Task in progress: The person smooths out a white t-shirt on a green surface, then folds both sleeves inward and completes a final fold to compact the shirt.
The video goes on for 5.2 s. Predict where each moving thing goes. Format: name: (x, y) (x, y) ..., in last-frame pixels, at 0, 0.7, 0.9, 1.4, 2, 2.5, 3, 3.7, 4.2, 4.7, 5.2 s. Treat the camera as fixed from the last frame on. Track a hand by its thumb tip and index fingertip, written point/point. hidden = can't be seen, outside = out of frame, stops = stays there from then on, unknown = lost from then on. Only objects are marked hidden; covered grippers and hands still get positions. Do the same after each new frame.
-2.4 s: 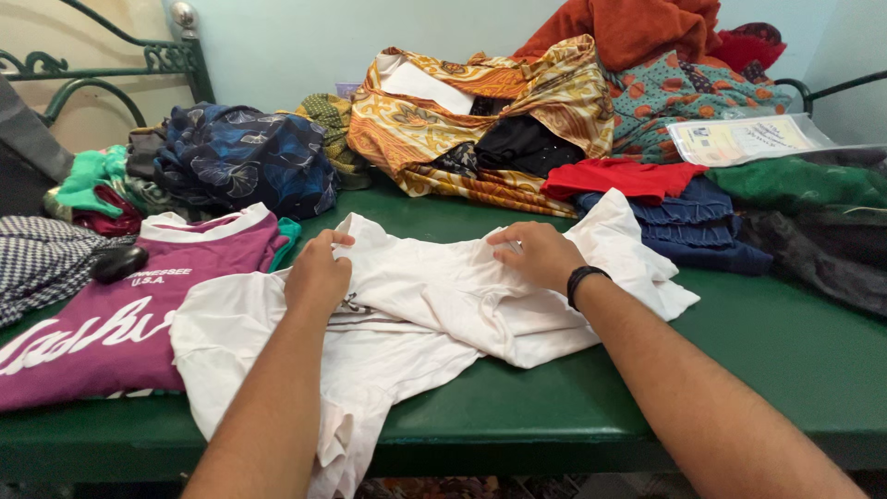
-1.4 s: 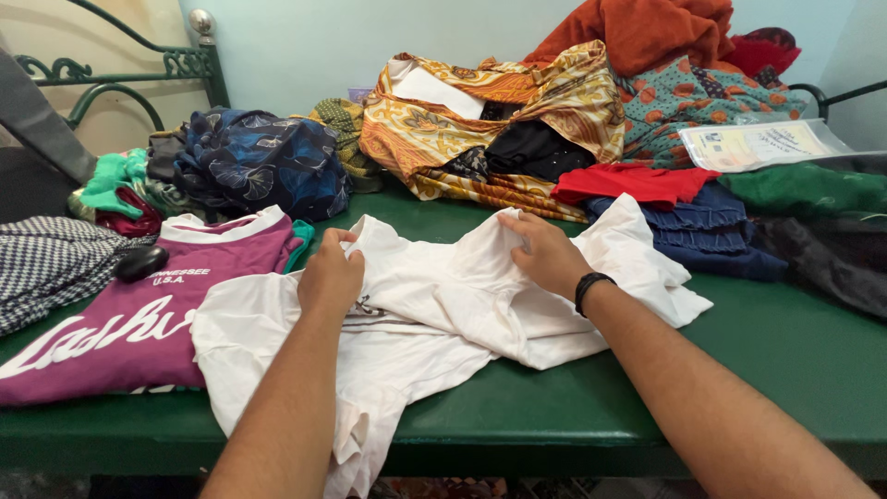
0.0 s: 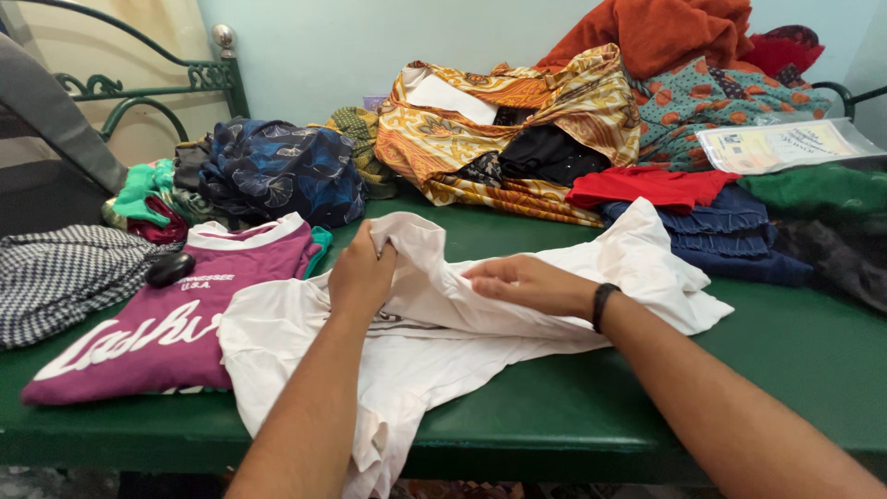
white t-shirt with flower print: (443, 319) (476, 303) (497, 298) (524, 268) (551, 253) (521, 254) (522, 319) (513, 315) (503, 321) stops
left hand: (392, 242)/(378, 226) (325, 220)/(321, 210) (313, 203)/(312, 199) (251, 113)/(282, 111) (328, 73)/outside (386, 97)/(314, 52) (425, 281)/(394, 257) (447, 306)/(421, 279) (438, 305)/(420, 281) (423, 303)/(409, 288) (424, 301)/(408, 286)
right hand: (474, 289)/(460, 281) (688, 252)/(680, 246) (740, 209)/(738, 196) outside (862, 56)/outside (701, 89)/(754, 44) (704, 264)/(709, 237) (716, 346)/(688, 317) (700, 256)/(694, 252) (650, 299)/(660, 263) (677, 303)/(664, 245)

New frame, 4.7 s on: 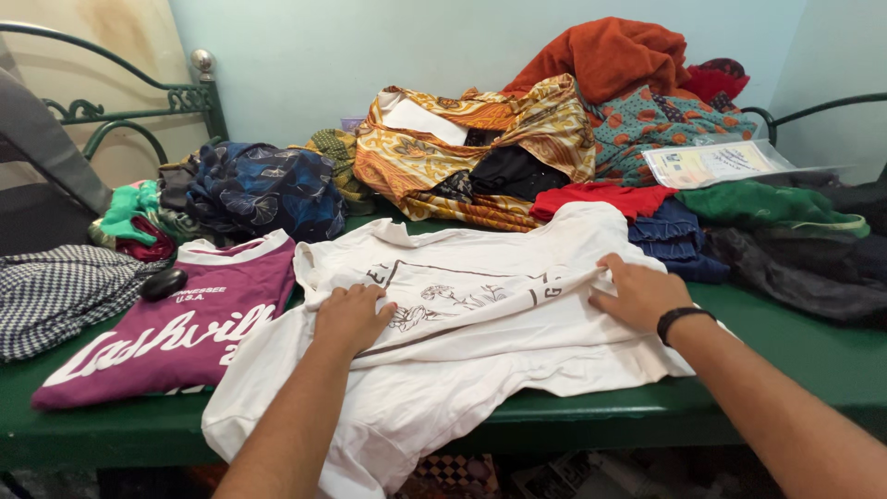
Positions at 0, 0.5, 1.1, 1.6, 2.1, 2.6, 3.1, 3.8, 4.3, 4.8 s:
white t-shirt with flower print: (464, 322) (466, 319) (472, 317) (470, 321) (488, 325) (504, 294) (528, 294) (520, 301) (495, 278) (494, 222)
left hand: (394, 308)/(380, 295) (395, 307)/(380, 293) (392, 302)/(382, 283) (297, 294)/(284, 301) (279, 381)/(232, 397) (253, 260)/(260, 263) (384, 342)/(369, 319) (320, 311)/(324, 291) (249, 235)/(243, 234) (269, 134)/(241, 113)
right hand: (596, 299)/(604, 266) (619, 301)/(606, 251) (699, 266)/(690, 261) (709, 304)/(707, 308) (756, 230)/(757, 223) (773, 216)/(772, 211) (715, 302)/(723, 286) (713, 315)/(699, 304) (740, 241)/(751, 228) (739, 129)/(764, 118)

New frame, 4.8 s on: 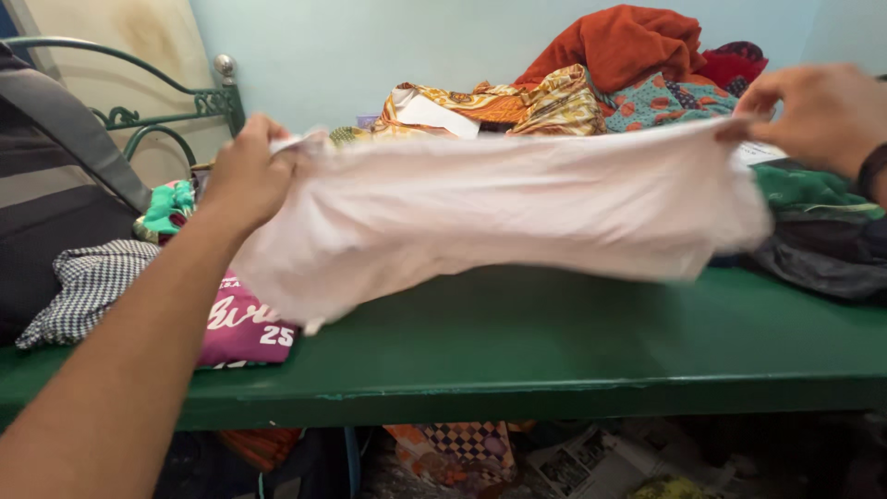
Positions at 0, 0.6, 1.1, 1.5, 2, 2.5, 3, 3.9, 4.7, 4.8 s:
white t-shirt with flower print: (499, 205) (501, 213) (481, 148) (501, 245) (514, 274) (506, 296) (525, 311) (517, 313) (530, 332) (531, 331)
left hand: (289, 129)/(264, 111) (299, 184)/(272, 123) (260, 120)/(155, 22) unknown
right hand: (740, 106)/(766, 94) (741, 93)/(763, 88) (813, 38)/(820, 30) (779, 28)/(798, 26) (692, 107)/(704, 106) (615, 175)/(622, 176) (627, 180)/(632, 179) (705, 190)/(702, 196) (670, 225)/(686, 227) (659, 228)/(675, 229)

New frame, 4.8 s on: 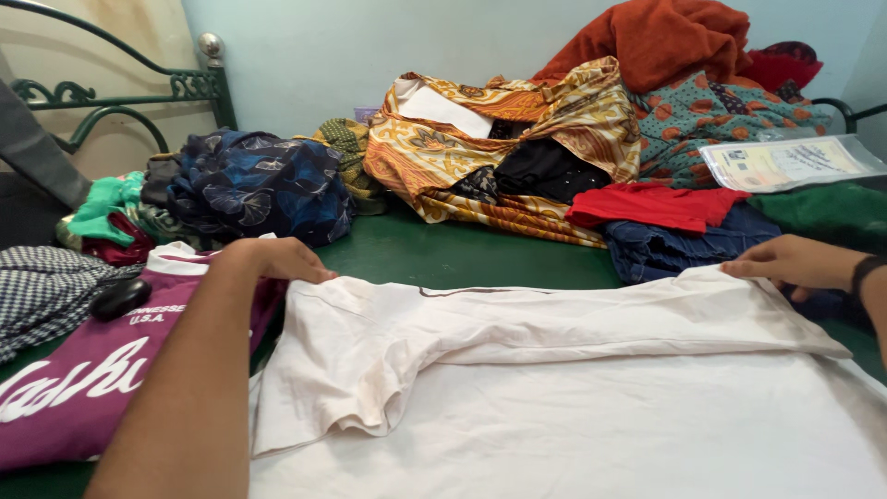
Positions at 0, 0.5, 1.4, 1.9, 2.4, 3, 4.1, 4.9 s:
white t-shirt with flower print: (554, 388) (550, 385) (556, 386) (557, 377) (560, 383) (543, 412) (572, 439) (575, 425)
left hand: (329, 283)/(324, 280) (314, 274)/(296, 267) (350, 289)/(328, 290) (343, 280)/(326, 274) (334, 282)/(328, 270) (318, 431)/(324, 372) (312, 336)/(303, 335) (361, 352)/(351, 317)
right hand: (726, 267)/(741, 268) (735, 268)/(738, 269) (724, 273)/(748, 278) (731, 259)/(754, 258) (723, 239)/(746, 239) (735, 364)/(719, 337) (792, 334)/(764, 327) (683, 349)/(703, 319)

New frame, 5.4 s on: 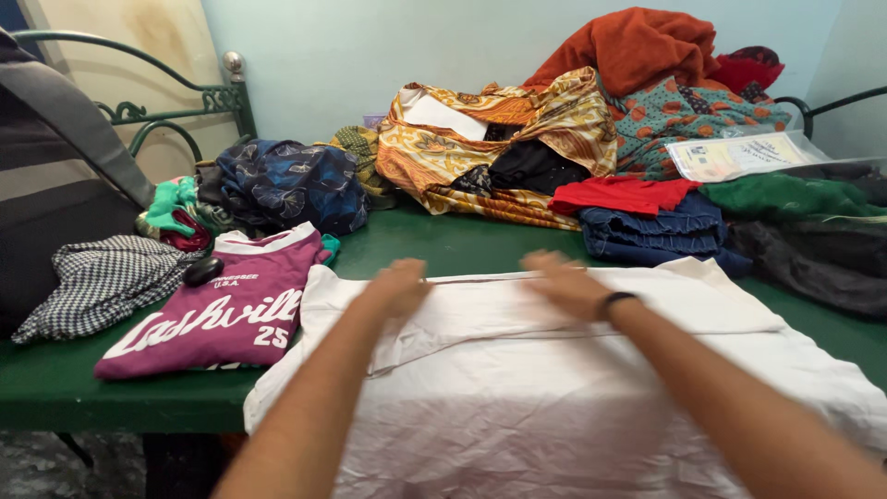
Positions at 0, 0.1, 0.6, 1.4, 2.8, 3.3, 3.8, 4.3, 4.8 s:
white t-shirt with flower print: (547, 371) (546, 366) (547, 365) (536, 366) (544, 327) stops
left hand: (428, 288)/(418, 272) (450, 294)/(443, 276) (440, 300)/(420, 275) (418, 298)/(386, 273) (441, 257)/(419, 238) (441, 254)/(420, 236) (427, 252)/(403, 236) (419, 260)/(392, 241) (418, 258)/(391, 239)
right hand: (532, 288)/(534, 267) (469, 305)/(471, 281) (625, 287)/(638, 266) (670, 296)/(664, 277) (653, 259)/(661, 244) (657, 261)/(649, 251) (644, 257)/(667, 250) (645, 258)/(652, 246) (636, 254)/(649, 254)

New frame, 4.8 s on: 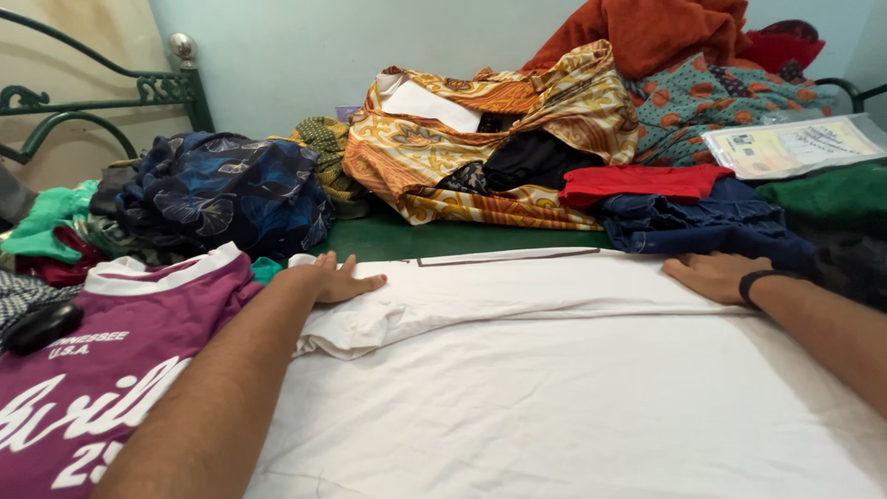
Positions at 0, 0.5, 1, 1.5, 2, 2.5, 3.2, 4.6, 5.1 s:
white t-shirt with flower print: (547, 369) (547, 369) (547, 369) (547, 369) (547, 369) (547, 369) (547, 369) (547, 369) (506, 395)
left hand: (385, 283)/(353, 258) (383, 287)/(348, 263) (383, 287)/(349, 261) (401, 278)/(375, 254) (402, 280)/(377, 257) (399, 281)/(373, 257) (358, 271)/(321, 245) (377, 281)/(359, 267) (324, 342)/(313, 300)
right hand: (668, 269)/(680, 267) (657, 272)/(623, 253) (656, 270)/(632, 253) (666, 267)/(661, 256) (671, 267)/(670, 262) (659, 276)/(643, 256) (668, 267)/(677, 263) (671, 283)/(669, 276) (424, 310)/(424, 307)

